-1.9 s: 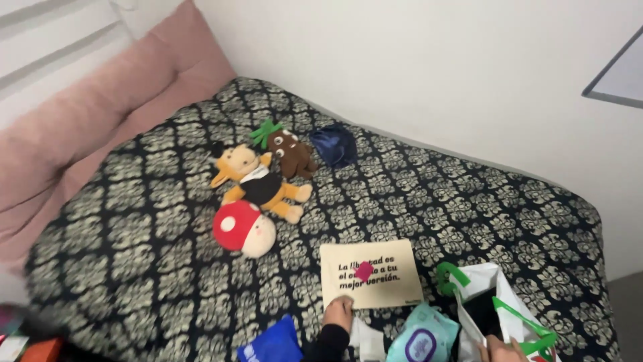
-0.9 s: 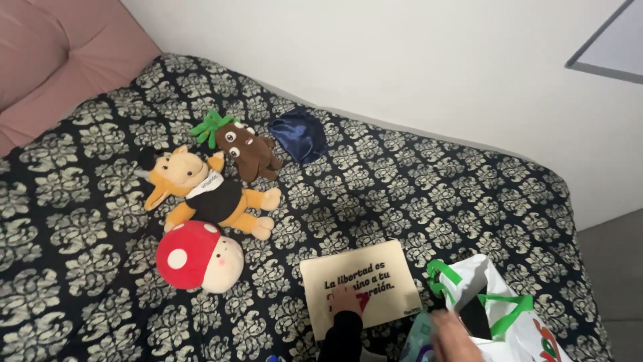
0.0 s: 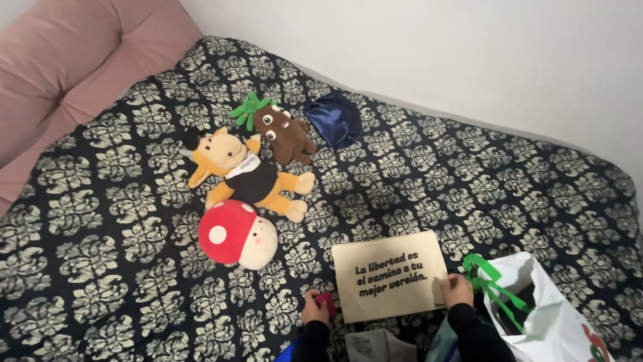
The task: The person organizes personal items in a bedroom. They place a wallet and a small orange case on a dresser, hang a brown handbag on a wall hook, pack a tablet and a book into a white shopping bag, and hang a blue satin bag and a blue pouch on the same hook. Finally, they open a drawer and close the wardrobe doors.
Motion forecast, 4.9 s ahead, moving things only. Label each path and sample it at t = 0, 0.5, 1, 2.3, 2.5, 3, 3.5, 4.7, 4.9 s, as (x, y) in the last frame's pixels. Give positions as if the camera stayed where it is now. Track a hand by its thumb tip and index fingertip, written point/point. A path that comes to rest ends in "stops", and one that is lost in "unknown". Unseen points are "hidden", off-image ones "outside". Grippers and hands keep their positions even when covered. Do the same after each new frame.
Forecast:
cream cloth pouch with black lettering: (390, 277) (388, 276) (363, 275) (444, 304) (444, 304) (568, 325) outside outside outside
white shopping bag with green handles: (537, 312) (537, 312) (537, 312) (589, 347) (571, 329) outside outside outside outside
left hand: (324, 299)/(318, 290) (326, 293)/(322, 293) (339, 282)/(341, 280) (413, 286)/(402, 266) (405, 285)/(393, 263) (485, 280)/(476, 254) (583, 347)/(566, 331) outside outside
right hand: (440, 278)/(449, 278) (430, 277)/(430, 275) (362, 307)/(358, 286) (495, 273)/(499, 287) (466, 291)/(481, 289) outside/(623, 356) outside outside outside

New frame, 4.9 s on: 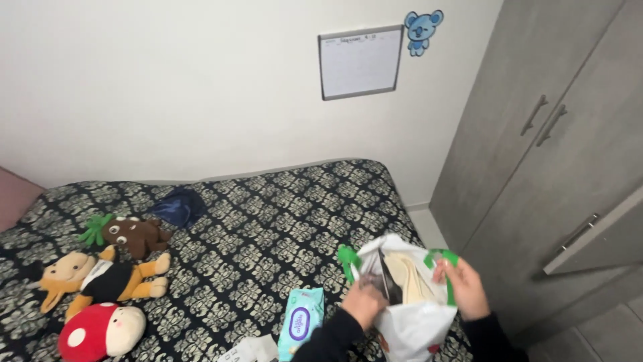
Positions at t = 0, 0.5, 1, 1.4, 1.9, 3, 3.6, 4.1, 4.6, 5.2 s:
white shopping bag with green handles: (407, 307) (365, 307) (336, 311) (368, 328) stops
navy satin bonnet: (178, 207) (178, 207) (178, 207) (178, 207) (178, 207) (170, 212) (209, 234) (310, 252) outside hidden
left hand: (382, 297)/(382, 301) (341, 316)/(338, 320) (261, 356)/(264, 355) (218, 319)/(224, 317) (187, 270)/(191, 268) (193, 274)/(191, 268) (210, 234)/(220, 233) (290, 241)/(305, 229) (524, 300)/(502, 299) unknown
right hand: (447, 261)/(438, 265) (373, 273)/(369, 280) (338, 269)/(347, 280) (290, 254)/(296, 243) (209, 245)/(212, 240) (191, 199)/(187, 201) (224, 209)/(218, 198) (341, 256)/(344, 249) outside unknown

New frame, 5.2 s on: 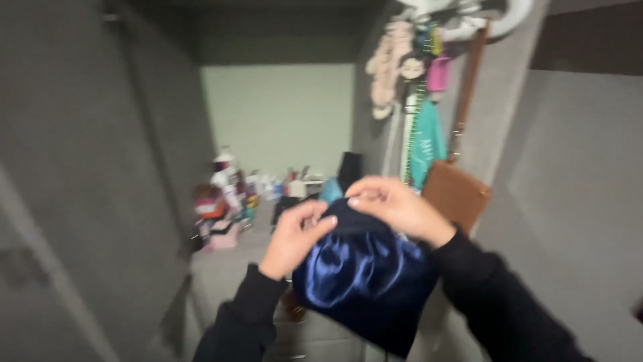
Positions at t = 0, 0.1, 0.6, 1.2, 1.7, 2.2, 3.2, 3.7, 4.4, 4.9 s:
navy satin bonnet: (364, 271) (370, 222) (437, 84) (428, 97) (440, 101) (449, 105) hidden hidden hidden hidden
left hand: (335, 219)/(336, 211) (356, 178)/(344, 169) (409, 35)/(435, 17) (438, 66)/(446, 57) (413, 144)/(413, 139) (383, 252)/(386, 246) outside outside unknown
right hand: (349, 203)/(342, 200) (384, 172)/(383, 156) (482, 23)/(473, 13) (458, 85)/(455, 94) (449, 150)/(453, 148) (439, 230)/(444, 218) outside outside unknown

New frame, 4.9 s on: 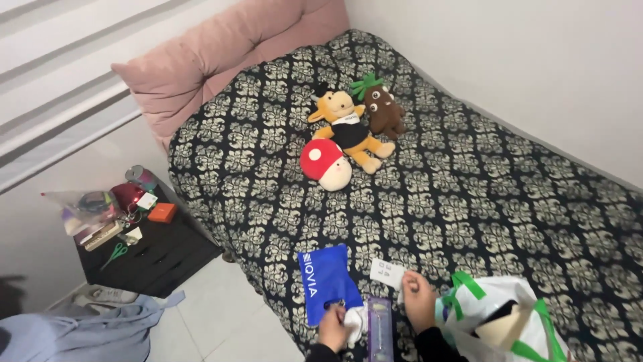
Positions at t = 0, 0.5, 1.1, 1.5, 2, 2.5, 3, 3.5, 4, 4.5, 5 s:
blue IQVIA bag: (328, 282) (328, 282) (328, 282) (328, 282) (328, 282) (328, 282) (328, 278) (340, 268) outside hidden hidden
purple facial roller box: (380, 329) (380, 329) (380, 329) (380, 329) (380, 329) (380, 323) (378, 325) (429, 355) outside hidden hidden
white wet wipe: (353, 324) (360, 321) (339, 275) (326, 279) (303, 277) (305, 248) (298, 245) (298, 245) hidden hidden hidden
printed paper slip: (390, 275) (391, 277) (381, 269) (377, 308) (394, 270) (396, 254) (396, 254) (396, 254) (396, 254) hidden hidden
left hand: (358, 326)/(345, 310) (352, 327)/(346, 324) (332, 284)/(328, 277) (319, 288)/(315, 284) (296, 288)/(291, 284) (301, 259)/(294, 253) (337, 311)/(335, 306) (353, 251)/(353, 258) outside unknown
right hand: (406, 278)/(406, 273) (398, 299)/(407, 275) (394, 279)/(395, 274) (383, 329)/(390, 322) (402, 280)/(410, 276) (375, 327)/(391, 338) (384, 324)/(394, 327) (444, 359)/(447, 347) outside unknown

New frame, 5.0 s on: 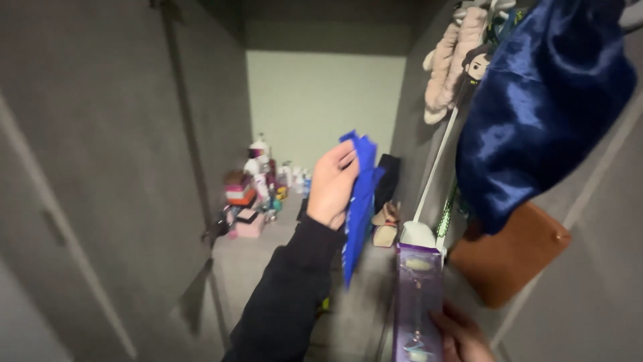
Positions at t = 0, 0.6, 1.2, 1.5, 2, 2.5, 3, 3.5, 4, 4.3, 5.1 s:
blue IQVIA bag: (360, 201) (423, 157) (507, 55) (534, 38) (580, 13) (580, 36) (530, 70) (518, 117) (518, 117) (518, 117) hidden
purple facial roller box: (419, 305) (423, 210) (445, 235) (446, 226) (481, 63) (487, 47) (486, 39) (386, 162) (352, 255) (344, 241) (330, 233)
left hand: (370, 154)/(376, 145) (412, 94)/(423, 75) outside outside outside outside outside (377, 187)/(386, 172) (343, 273)/(349, 259) (326, 251)/(323, 242) (314, 233)/(310, 230)
right hand: (434, 315)/(434, 298) (422, 223)/(430, 205) (445, 254)/(464, 237) (445, 242)/(468, 229) (435, 71)/(457, 53) (450, 42)/(464, 30) (455, 40)/(467, 25) (394, 175)/(410, 161) (361, 265)/(372, 260) (353, 248)/(356, 255) (352, 244)/(355, 243)

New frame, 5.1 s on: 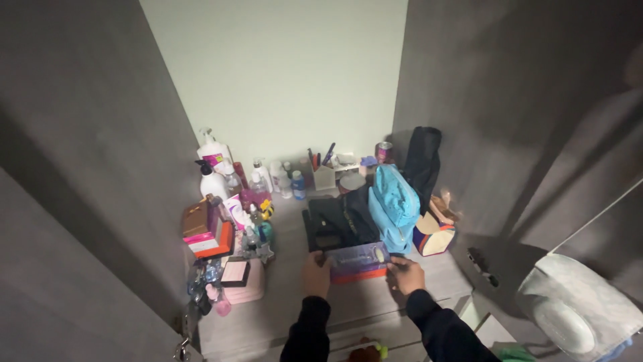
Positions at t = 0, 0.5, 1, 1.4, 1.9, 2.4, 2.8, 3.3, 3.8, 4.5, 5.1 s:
left hand: (330, 259)/(322, 254) (344, 339)/(345, 341) outside outside outside unknown
right hand: (388, 264)/(389, 258) (397, 301)/(400, 289) (372, 360)/(362, 321) outside outside unknown

